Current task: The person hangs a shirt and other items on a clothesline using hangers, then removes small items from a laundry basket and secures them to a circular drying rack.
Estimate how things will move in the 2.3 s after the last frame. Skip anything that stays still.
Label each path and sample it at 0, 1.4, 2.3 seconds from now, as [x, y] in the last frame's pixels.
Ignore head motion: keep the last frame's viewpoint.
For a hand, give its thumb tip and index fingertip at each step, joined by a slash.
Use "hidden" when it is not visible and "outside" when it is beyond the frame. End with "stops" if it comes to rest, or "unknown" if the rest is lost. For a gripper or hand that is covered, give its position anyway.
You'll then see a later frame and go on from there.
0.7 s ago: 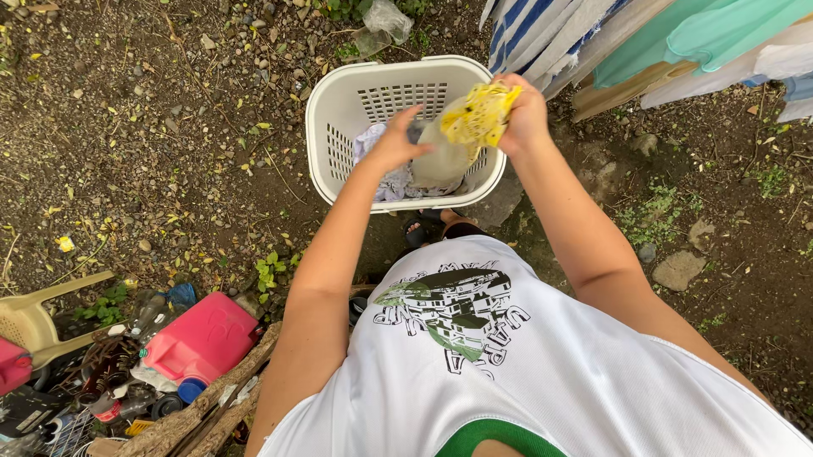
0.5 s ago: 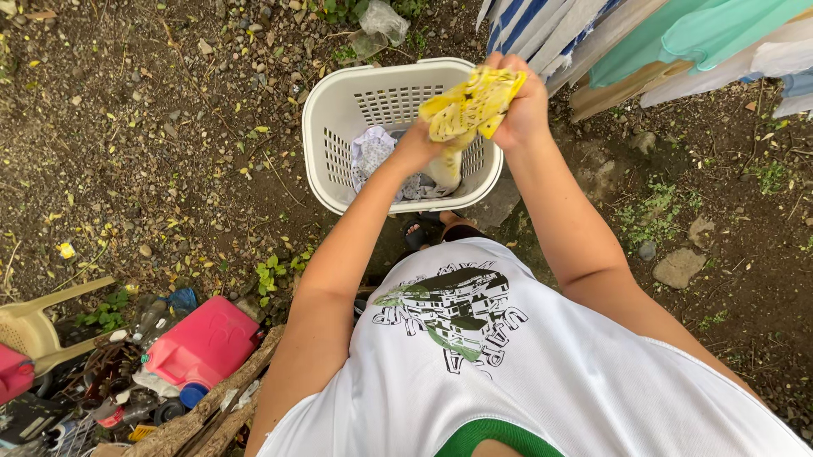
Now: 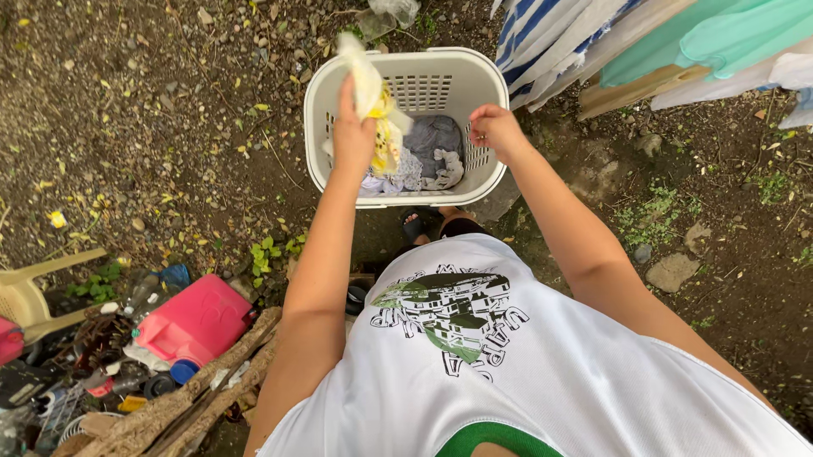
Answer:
yellow and cream patterned cloth: [379, 117] [476, 123] outside
small white cloth: hidden [490, 77] outside
left hand: [364, 113]/[348, 80] [467, 118]/[479, 94] outside
right hand: [473, 124]/[474, 120] [502, 111]/[510, 110] outside

